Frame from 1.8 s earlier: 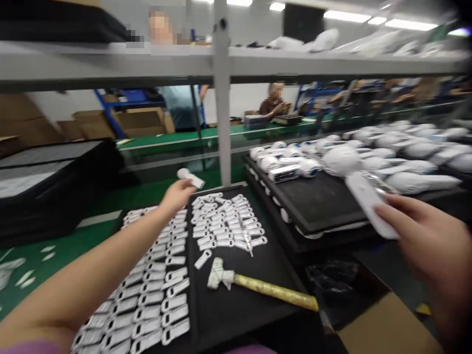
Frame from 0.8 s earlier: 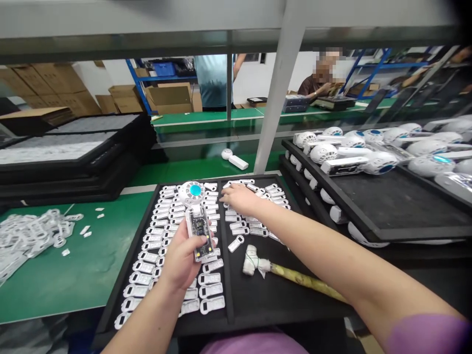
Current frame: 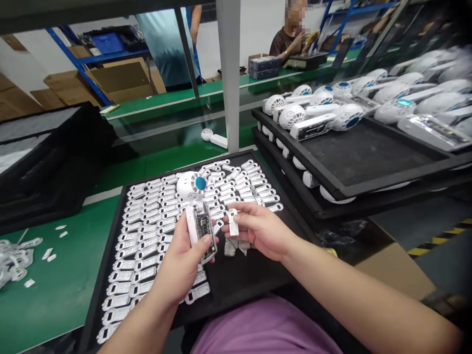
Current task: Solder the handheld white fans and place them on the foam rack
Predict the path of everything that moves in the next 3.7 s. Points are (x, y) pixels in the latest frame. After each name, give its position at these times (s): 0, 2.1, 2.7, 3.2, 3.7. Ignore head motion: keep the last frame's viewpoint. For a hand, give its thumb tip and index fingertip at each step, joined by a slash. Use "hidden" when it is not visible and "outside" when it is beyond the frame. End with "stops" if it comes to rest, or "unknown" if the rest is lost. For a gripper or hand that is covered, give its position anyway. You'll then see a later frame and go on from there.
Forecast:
white handheld fan: (196, 211) (193, 204) (183, 190) (209, 185) (194, 192)
padded hammer with yellow handle: (242, 247) (245, 272) (269, 251) (253, 250) (274, 242)
small white cover plate: (233, 222) (198, 225) (185, 199) (215, 203) (198, 208)
left hand: (213, 232)/(202, 208) (182, 222)/(198, 214) (196, 211)/(188, 195) (201, 197)/(218, 198) (213, 220)/(202, 202)
right hand: (233, 216)/(230, 207) (255, 279)/(258, 291) (271, 255)/(281, 266) (253, 253)/(258, 265) (272, 249)/(282, 262)

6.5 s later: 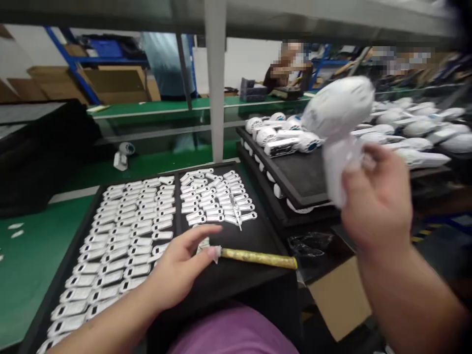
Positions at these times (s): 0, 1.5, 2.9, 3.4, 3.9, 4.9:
white handheld fan: hidden (210, 222) (159, 212) (167, 210) (158, 206) (154, 152)
padded hammer with yellow handle: (247, 257) (247, 257) hidden (223, 246) (258, 260) (245, 250)
small white cover plate: hidden (215, 249) (173, 227) (183, 237) (175, 223) hidden
left hand: (217, 247)/(221, 228) (219, 266)/(206, 219) (183, 243)/(180, 227) (191, 253)/(187, 225) (147, 216)/(177, 214) unknown

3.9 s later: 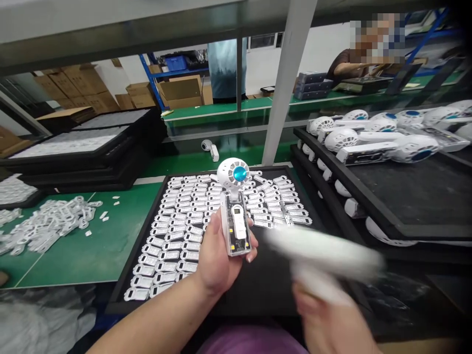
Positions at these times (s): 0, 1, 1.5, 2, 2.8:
white handheld fan: (235, 203) (217, 153) (212, 141) stops
white handheld fan: outside outside outside (372, 287) (252, 211)
padded hammer with yellow handle: (324, 285) (294, 266) stops
right hand: (292, 293)/(281, 288) (391, 252)/(382, 245) outside unknown

